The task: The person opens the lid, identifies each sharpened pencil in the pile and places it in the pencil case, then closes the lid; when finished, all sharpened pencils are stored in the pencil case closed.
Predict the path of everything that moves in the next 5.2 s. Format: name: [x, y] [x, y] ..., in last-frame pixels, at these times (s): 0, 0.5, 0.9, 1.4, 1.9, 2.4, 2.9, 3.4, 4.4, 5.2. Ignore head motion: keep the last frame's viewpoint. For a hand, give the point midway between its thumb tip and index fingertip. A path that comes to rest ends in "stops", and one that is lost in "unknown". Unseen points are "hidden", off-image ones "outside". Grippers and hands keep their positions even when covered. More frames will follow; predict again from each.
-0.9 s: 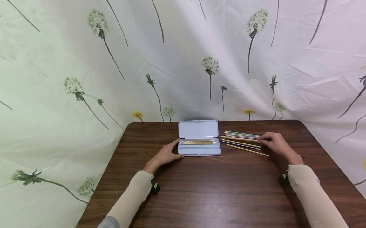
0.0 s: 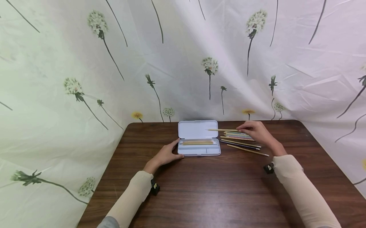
yellow pencil: [224, 130] [210, 130] [203, 133] [199, 137] [197, 142] stops
right hand: [232, 131] [218, 130] [211, 132] [206, 136] [203, 141] [201, 143] [201, 144] [201, 144] [228, 127] [249, 133]

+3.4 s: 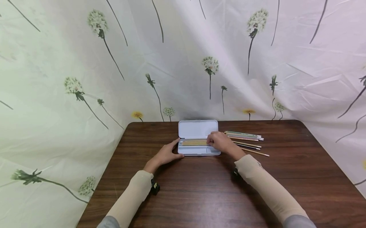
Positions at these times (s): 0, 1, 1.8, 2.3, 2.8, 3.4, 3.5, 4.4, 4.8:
red pencil: [244, 139] [244, 139] [244, 139] [244, 139] [240, 139] [240, 140] [240, 139] [235, 131] [222, 129]
right hand: [201, 144] [228, 127] [249, 133] [250, 138] [249, 139] [249, 141] [248, 141] [243, 133] [230, 130]

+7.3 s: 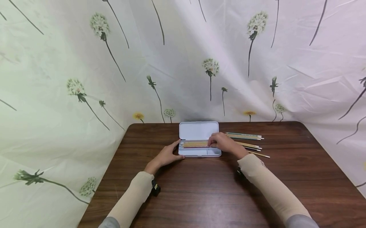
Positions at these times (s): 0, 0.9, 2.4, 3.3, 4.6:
teal pencil: [244, 138] [244, 138] [244, 138] [240, 139] [231, 133]
right hand: [202, 146] [206, 138] [249, 138] [246, 142] [236, 135]

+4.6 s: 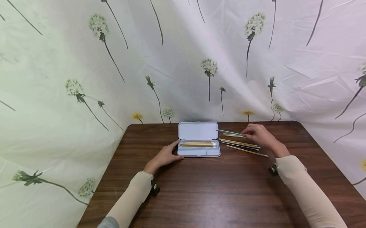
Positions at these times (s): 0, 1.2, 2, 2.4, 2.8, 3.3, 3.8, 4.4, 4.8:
teal pencil: [230, 132] [198, 141] stops
right hand: [235, 135] [203, 142] [201, 146] [201, 147] [202, 146] [210, 134] [227, 125] [240, 124] [243, 129]

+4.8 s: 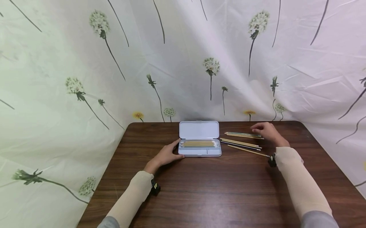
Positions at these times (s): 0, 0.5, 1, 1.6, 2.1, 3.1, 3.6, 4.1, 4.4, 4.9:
teal pencil: [243, 134] [242, 133] [241, 132] [242, 133] [238, 128] [216, 123] [203, 127] [200, 136] [198, 142] [197, 145]
right hand: [244, 129] [245, 133] [245, 135] [246, 133] [245, 130] [224, 124] [212, 127] [206, 135] [206, 140] [203, 144]

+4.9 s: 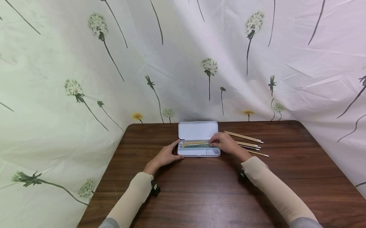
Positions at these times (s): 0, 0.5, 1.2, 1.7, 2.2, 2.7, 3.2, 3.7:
right hand: [202, 144] [201, 146] [201, 131] [196, 123] [195, 124] [192, 129] [189, 143] [188, 156]

